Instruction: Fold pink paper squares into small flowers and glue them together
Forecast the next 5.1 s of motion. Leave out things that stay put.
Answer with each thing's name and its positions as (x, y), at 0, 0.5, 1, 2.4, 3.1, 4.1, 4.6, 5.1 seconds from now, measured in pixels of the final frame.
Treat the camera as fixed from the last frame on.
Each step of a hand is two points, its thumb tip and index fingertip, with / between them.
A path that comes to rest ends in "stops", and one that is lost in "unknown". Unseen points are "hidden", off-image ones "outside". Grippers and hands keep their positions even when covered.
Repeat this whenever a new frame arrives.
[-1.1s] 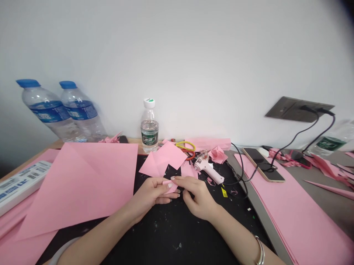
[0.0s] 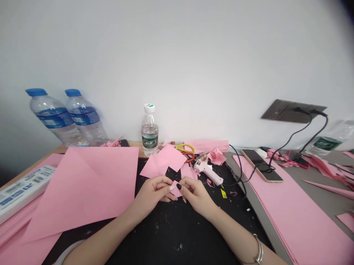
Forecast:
left hand: (174, 186)/(174, 186) (172, 188)/(178, 183) (171, 191)/(176, 182) (176, 184)/(173, 198) (176, 187)/(172, 200) (175, 184)/(171, 197) (176, 188)/(173, 198) (175, 192)/(166, 206)
right hand: (179, 184)/(182, 194) (179, 187)/(181, 196) (176, 189)/(178, 197) (177, 184)/(181, 191) (178, 184)/(179, 190) (177, 186)/(179, 191) (176, 185)/(180, 191) (175, 195)/(180, 201)

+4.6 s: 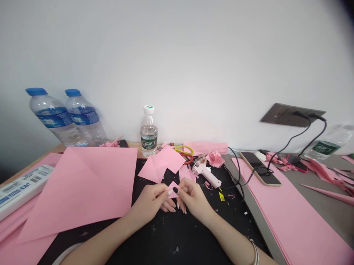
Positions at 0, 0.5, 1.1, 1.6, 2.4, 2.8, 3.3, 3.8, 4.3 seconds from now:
left hand: (174, 190)/(171, 200) (173, 195)/(164, 208) (169, 184)/(171, 180) (172, 189)/(178, 191) (172, 191)/(179, 182) (171, 191)/(178, 183) (177, 191)/(181, 186) (169, 183)/(176, 187) (170, 183)/(176, 183)
right hand: (174, 187)/(178, 193) (173, 197)/(178, 204) (178, 186)/(181, 198) (177, 191)/(174, 184) (178, 193)/(173, 181) (179, 193)/(173, 180) (184, 187)/(174, 182) (180, 193)/(171, 184) (178, 198)/(167, 181)

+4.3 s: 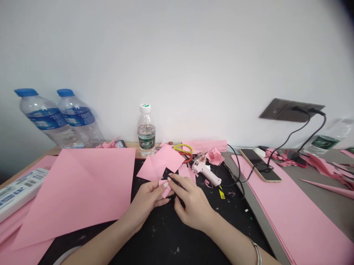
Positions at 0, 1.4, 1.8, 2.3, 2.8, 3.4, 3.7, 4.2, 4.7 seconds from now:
small folded pink paper: (165, 188) (175, 189) stops
left hand: (169, 183)/(175, 183) (171, 187)/(175, 185) (168, 188)/(173, 180) (168, 191)/(173, 181) (164, 190)/(175, 182) (170, 183)/(173, 193) (175, 188)/(175, 192) (174, 189)/(171, 196) (174, 191)/(172, 195)
right hand: (178, 198)/(166, 181) (180, 183)/(187, 193) (176, 189)/(178, 196) (175, 193)/(178, 199) (174, 193)/(176, 200) (175, 188)/(178, 195) (175, 185)/(179, 192) stops

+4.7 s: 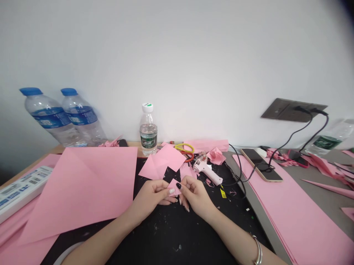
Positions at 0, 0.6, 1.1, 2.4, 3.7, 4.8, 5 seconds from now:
small folded pink paper: (174, 188) (175, 192) (174, 194) (173, 188) (173, 196) stops
left hand: (176, 190)/(174, 194) (177, 193)/(178, 200) (176, 195)/(177, 202) (175, 186)/(179, 183) (179, 191)/(178, 199) (177, 191)/(179, 196) (177, 191)/(179, 196)

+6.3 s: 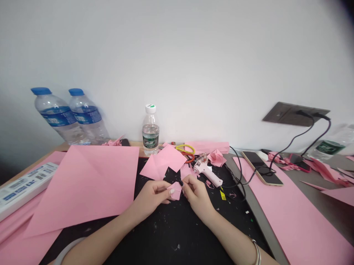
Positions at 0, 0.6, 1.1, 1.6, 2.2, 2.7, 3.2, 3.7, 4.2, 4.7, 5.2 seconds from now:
left hand: (176, 191)/(178, 193) (177, 187)/(175, 191) (174, 185)/(176, 188) (176, 187)/(175, 192) (176, 186)/(177, 187) (174, 183)/(176, 186) (175, 188)/(175, 189) (175, 187)/(176, 189) (177, 192)/(177, 196) (179, 192)/(180, 186) (176, 193)/(177, 195)
right hand: (183, 183)/(185, 191) (178, 187)/(181, 188) (181, 187)/(182, 196) (181, 185)/(182, 190) (181, 186)/(182, 190) (178, 190)/(178, 194) (182, 183)/(184, 191) (180, 187)/(185, 197) (178, 188)/(184, 199) (185, 181)/(185, 189) (181, 188)/(179, 187)

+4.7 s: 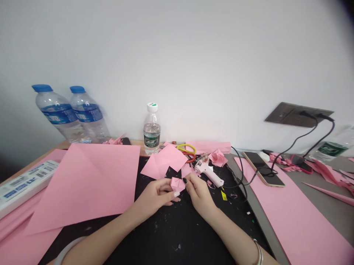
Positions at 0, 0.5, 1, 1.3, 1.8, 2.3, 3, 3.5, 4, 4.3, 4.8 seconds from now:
small folded pink paper: (177, 185) (173, 192) (173, 196) (174, 198) (176, 197) (176, 193) (177, 204) (177, 193) (176, 186) stops
left hand: (180, 192)/(181, 186) (178, 193)/(178, 195) (175, 199)/(178, 205) (178, 201)/(180, 208) (181, 200)/(183, 208) (182, 195)/(182, 200) (182, 208)/(181, 214) (180, 193)/(180, 198) (174, 182)/(176, 180) (175, 186)/(175, 176) (176, 187)/(175, 186)
right hand: (186, 181)/(186, 189) (182, 188)/(180, 187) (177, 193)/(176, 196) (177, 192)/(180, 199) (179, 192)/(181, 200) (188, 187)/(174, 196) (176, 197)/(183, 205) (179, 188)/(181, 193) (176, 192)/(178, 186) (177, 190)/(178, 187) (180, 187)/(179, 192)

